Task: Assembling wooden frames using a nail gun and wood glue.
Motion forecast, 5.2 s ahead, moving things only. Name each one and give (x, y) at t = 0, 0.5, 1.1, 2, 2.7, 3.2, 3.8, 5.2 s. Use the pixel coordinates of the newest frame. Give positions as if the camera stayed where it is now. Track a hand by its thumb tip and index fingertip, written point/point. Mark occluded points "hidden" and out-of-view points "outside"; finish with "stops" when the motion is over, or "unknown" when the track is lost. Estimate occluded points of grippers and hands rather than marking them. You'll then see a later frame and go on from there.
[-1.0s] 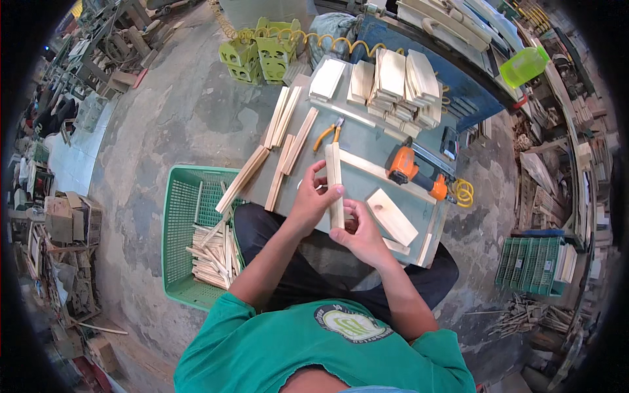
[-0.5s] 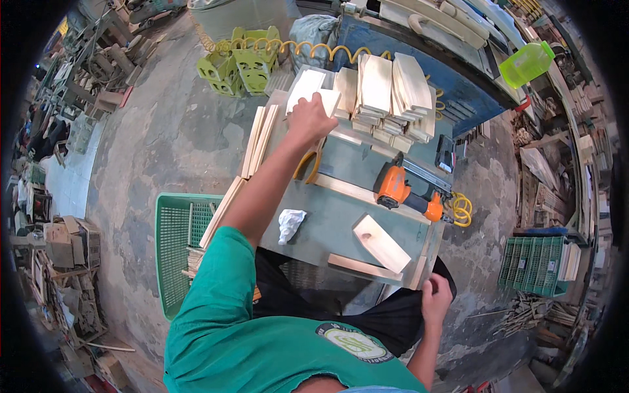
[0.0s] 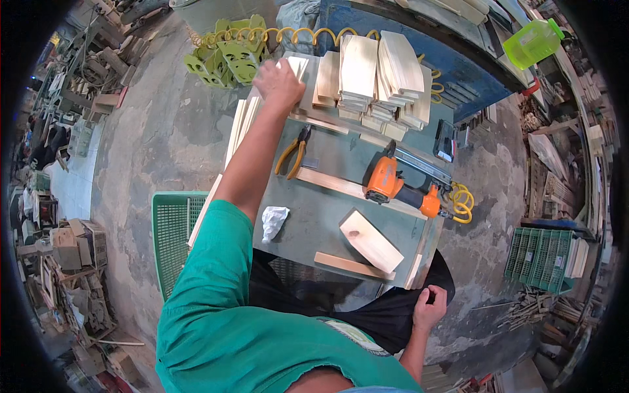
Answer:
small stack of curved wooden boards: (327, 78) (329, 72) (344, 189) (403, 282) (336, 263) (331, 190) (328, 77) (323, 84)
thick stack of curved wooden boards: (358, 66) (358, 66) (358, 66) (358, 66) (358, 66) (358, 66) (358, 66) (348, 199)
left hand: (299, 80)/(284, 65) (328, 76)/(316, 70) (341, 200)/(343, 169) (317, 250)/(368, 243) (315, 259)/(358, 248) (340, 194)/(331, 172) (335, 81)/(322, 73) (307, 179)/(354, 185)
right hand: (428, 290)/(431, 287) (426, 290)/(431, 288) (367, 269)/(397, 234) (426, 303)/(397, 270) (319, 299)/(354, 274) (375, 283)/(385, 262) (445, 303)/(446, 302) (390, 274)/(402, 254)

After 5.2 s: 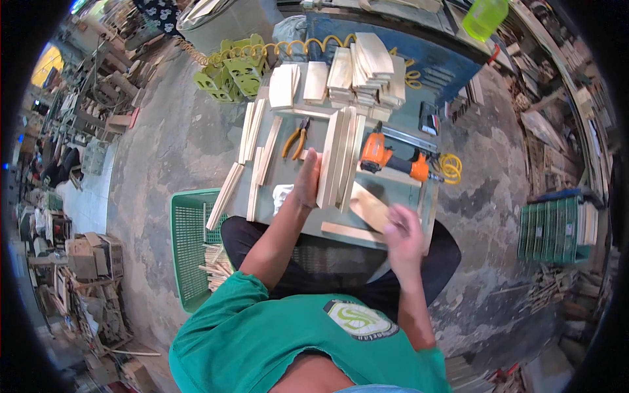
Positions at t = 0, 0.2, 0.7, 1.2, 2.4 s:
thick stack of curved wooden boards: (340, 157) (354, 193) (367, 228) (362, 234) (361, 240)
left hand: (306, 147)/(347, 154) (327, 183)/(365, 188) (339, 210)/(364, 210) (331, 212)/(351, 212) (331, 231)/(344, 211)
right hand: (387, 225)/(397, 209) (355, 216)/(367, 195) (377, 238)/(382, 224) (381, 243)/(392, 223) (391, 240)/(389, 229)

